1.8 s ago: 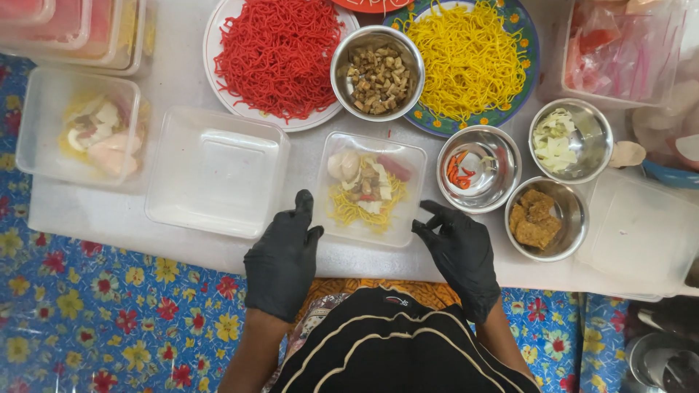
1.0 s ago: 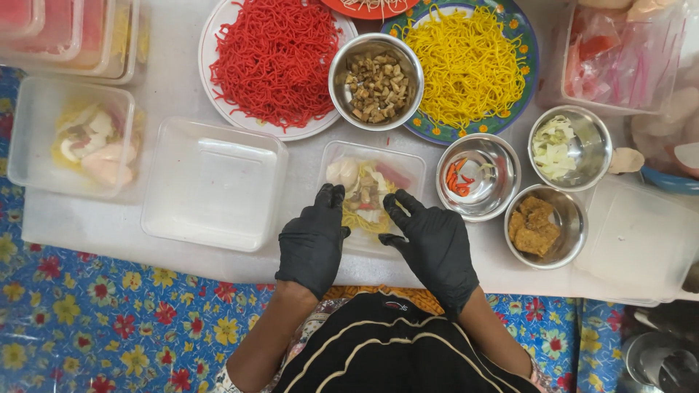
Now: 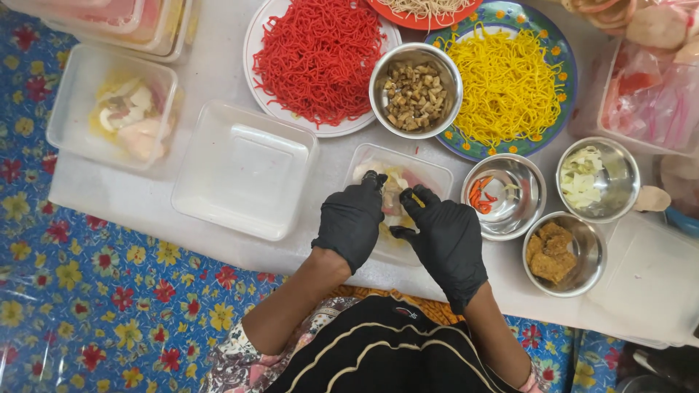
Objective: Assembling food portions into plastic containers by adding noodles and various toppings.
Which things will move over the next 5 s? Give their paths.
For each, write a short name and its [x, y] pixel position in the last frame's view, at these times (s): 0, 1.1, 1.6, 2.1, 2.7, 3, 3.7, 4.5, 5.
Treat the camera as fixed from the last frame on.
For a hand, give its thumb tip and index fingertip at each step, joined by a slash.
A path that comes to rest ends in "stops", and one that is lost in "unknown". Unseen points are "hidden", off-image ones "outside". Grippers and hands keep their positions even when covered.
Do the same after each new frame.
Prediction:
left hand: [381, 204]/[374, 181] [371, 234]/[364, 197] [381, 225]/[371, 187] [383, 204]/[379, 171] [396, 203]/[391, 177] [391, 212]/[388, 173] [385, 229]/[375, 188] [400, 228]/[388, 194] [403, 214]/[397, 176]
right hand: [393, 229]/[400, 193] [411, 244]/[416, 215] [413, 236]/[419, 210] [407, 212]/[421, 190] [410, 216]/[421, 189] [408, 227]/[421, 198] [407, 246]/[417, 219] [402, 243]/[408, 219] [403, 228]/[409, 208]

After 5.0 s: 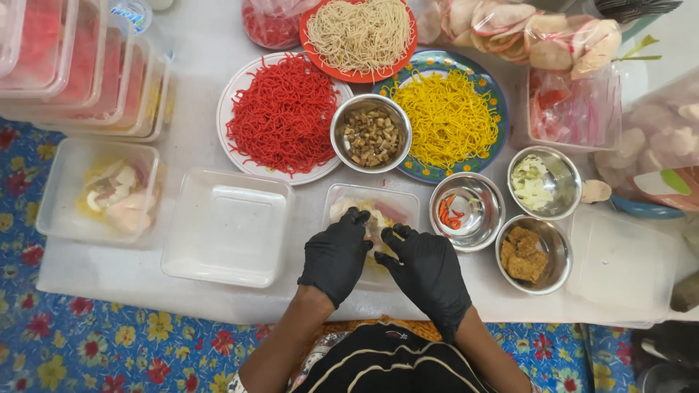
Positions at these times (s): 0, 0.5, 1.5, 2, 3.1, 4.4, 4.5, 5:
left hand: [378, 240]/[366, 207] [362, 249]/[360, 217] [358, 273]/[347, 240] [353, 279]/[345, 252] [375, 239]/[364, 204] [355, 253]/[354, 220] [353, 255]/[355, 223] [351, 263]/[352, 234]
right hand: [380, 253]/[381, 233] [378, 253]/[378, 231] [379, 270]/[385, 248] [387, 274]/[386, 255] [381, 245]/[387, 223] [380, 242]/[387, 216] [380, 243]/[385, 218] [382, 252]/[384, 232]

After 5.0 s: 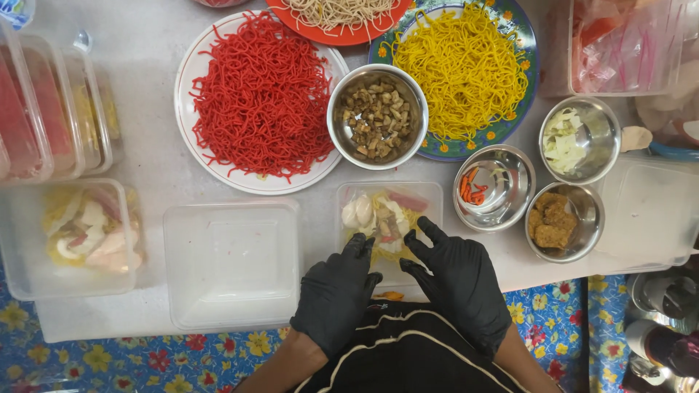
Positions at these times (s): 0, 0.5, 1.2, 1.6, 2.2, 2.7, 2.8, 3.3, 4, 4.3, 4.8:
clear plastic container with yellow noodles and toppings: [389, 231] [389, 231] [389, 231] [389, 231] [393, 237] [411, 243] [412, 247] [410, 271] [409, 274] [416, 286] [410, 279]
left hand: [376, 277]/[371, 244] [378, 289]/[373, 256] [372, 286]/[363, 260] [369, 276]/[323, 241] [378, 278]/[340, 253] [385, 297]/[353, 263] [387, 300]/[356, 265] [416, 297]/[367, 244] [413, 297]/[373, 246] [413, 300]/[368, 243] [409, 288]/[368, 241]
right hand: [408, 262]/[407, 241] [409, 278]/[409, 253] [424, 285]/[419, 263] [443, 278]/[448, 248] [427, 263]/[440, 239] [462, 274]/[461, 256] [460, 270]/[460, 257] [441, 295]/[444, 266] [452, 249]/[454, 239] [457, 262]/[453, 246] [452, 259]/[453, 244]

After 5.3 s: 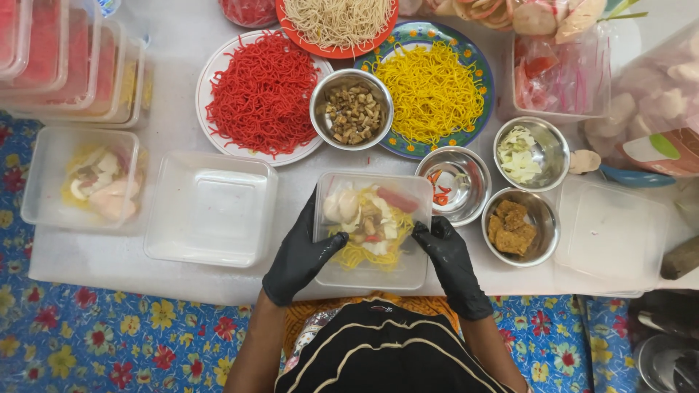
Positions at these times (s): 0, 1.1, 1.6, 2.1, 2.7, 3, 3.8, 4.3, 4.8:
clear plastic container with yellow noodles and toppings: [372, 229] [370, 219] [379, 213] [377, 214] [370, 225] [378, 200] [360, 190] [279, 181] [28, 187]
left hand: [354, 225]/[324, 180] [351, 231]/[322, 185] [355, 229]/[326, 182] [344, 236]/[322, 192] [344, 233]/[319, 188] [342, 238]/[309, 188] [342, 224]/[310, 199] [223, 208]/[201, 190] outside
right hand: [407, 229]/[415, 216] [405, 229]/[414, 216] [415, 225]/[424, 212] [415, 226]/[422, 206] [401, 236]/[410, 217] [414, 219]/[421, 203] [390, 213]/[405, 196] [373, 222]/[369, 197] [421, 227]/[410, 208]

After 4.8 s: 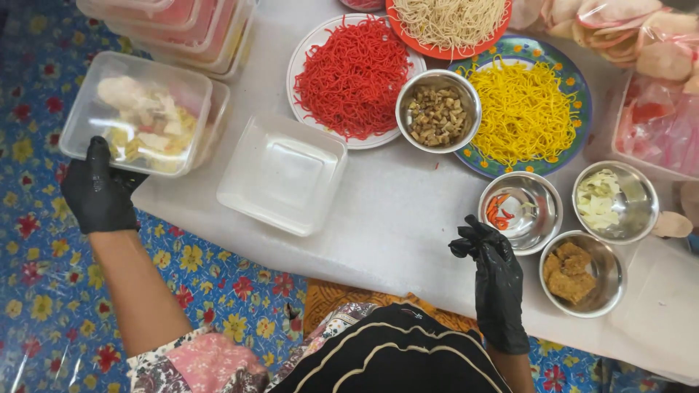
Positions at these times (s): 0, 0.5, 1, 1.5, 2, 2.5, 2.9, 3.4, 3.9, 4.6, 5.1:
clear plastic container with yellow noodles and toppings: [137, 115] [146, 110] [152, 109] stops
empty clear plastic container: [283, 175] [283, 175] [283, 175] [283, 175] [283, 175] [283, 175] [277, 168] [406, 215] stops
left hand: [98, 143]/[105, 136] [108, 126]/[128, 157] [143, 152]/[168, 163] [158, 165]/[155, 169] [232, 163]/[223, 149] [240, 157]/[232, 152] [231, 153]/[215, 149] [373, 196]/[362, 181] [366, 199]/[344, 181] [338, 201]/[331, 177] [354, 201]/[344, 179]
right hand: [486, 245]/[476, 224] [481, 241]/[472, 223] [479, 244]/[470, 226] [481, 254]/[471, 237] [472, 258]/[461, 240] [417, 238]/[410, 215] [338, 219]/[338, 191] [459, 250]/[469, 224] [446, 234]/[458, 224] stops

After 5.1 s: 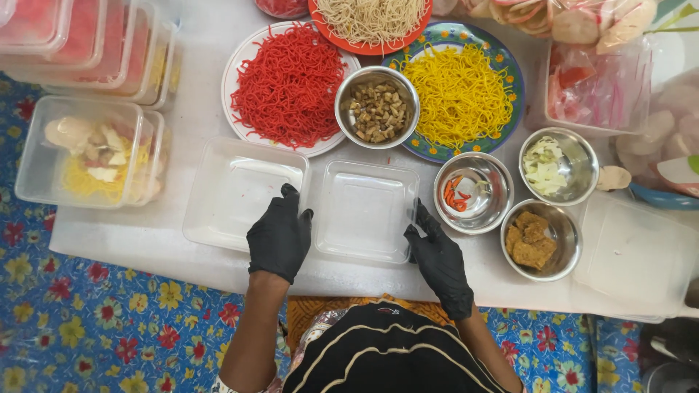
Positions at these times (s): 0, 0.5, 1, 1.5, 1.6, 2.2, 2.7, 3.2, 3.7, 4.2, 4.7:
left hand: [308, 211]/[295, 190] [323, 211]/[311, 190] [332, 199]/[326, 200] [301, 164]/[300, 163] [303, 142]/[304, 138] [356, 109]/[333, 111] [359, 104]/[347, 109] [361, 106]/[350, 112] [360, 111]/[348, 116] [364, 108]/[350, 122] [348, 109]/[334, 116]
right hand: [404, 228]/[416, 214] [416, 237]/[426, 212] [435, 256]/[440, 232] [432, 258]/[434, 235] [431, 258]/[433, 235] [446, 251]/[451, 231] [446, 246]/[452, 226] [449, 245]/[448, 232] [430, 249]/[435, 232] [437, 251]/[440, 234] [422, 257]/[427, 238]

